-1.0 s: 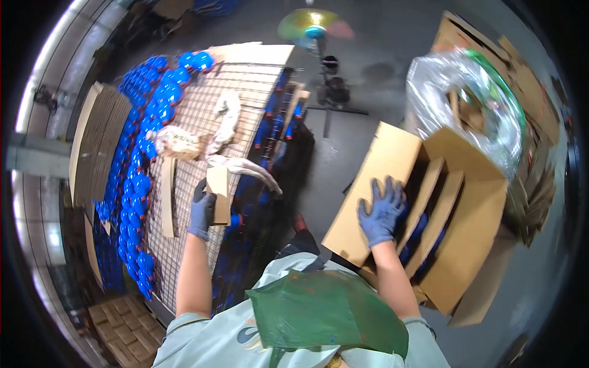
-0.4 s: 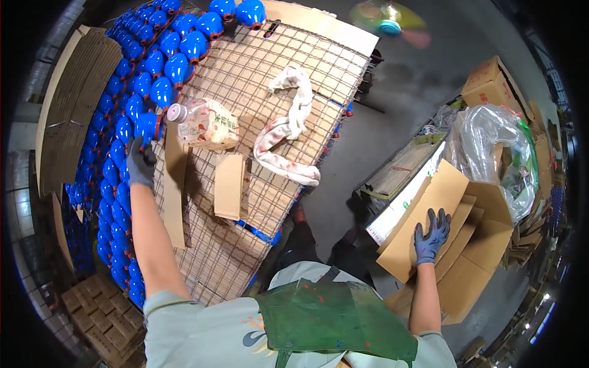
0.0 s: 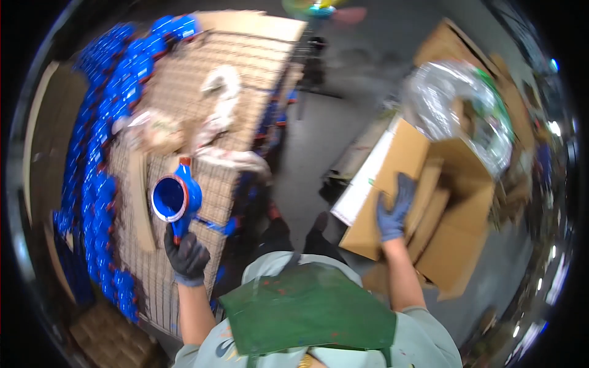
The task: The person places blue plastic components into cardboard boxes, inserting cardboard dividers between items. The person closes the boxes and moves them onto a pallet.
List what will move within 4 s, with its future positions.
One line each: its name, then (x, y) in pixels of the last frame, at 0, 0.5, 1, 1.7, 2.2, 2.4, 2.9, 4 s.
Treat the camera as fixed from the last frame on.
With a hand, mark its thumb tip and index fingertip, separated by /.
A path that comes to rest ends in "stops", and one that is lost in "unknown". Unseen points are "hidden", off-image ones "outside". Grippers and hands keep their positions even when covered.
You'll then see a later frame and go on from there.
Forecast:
blue plastic component with red rims: (178, 198) (463, 187) (448, 186) (428, 185) hidden hidden hidden hidden
blue plastic component with red rims: hidden hidden hidden hidden (188, 246) (261, 261) (392, 260) hidden
blue plastic component with red rims: hidden hidden hidden hidden (108, 213) (106, 204) (211, 245) (409, 185)
left hand: (163, 231)/(180, 223) (366, 238)/(366, 229) (311, 259)/(309, 248) (125, 186)/(126, 180) (110, 210)/(99, 196) (115, 202)/(96, 197) (188, 250)/(205, 223) (411, 168)/(416, 175)
right hand: (382, 193)/(398, 175) (453, 170)/(453, 169) (400, 155)/(399, 151) (337, 227)/(338, 214) (197, 213)/(172, 218) (275, 235)/(251, 238) (427, 251)/(402, 232) (416, 162)/(414, 162)

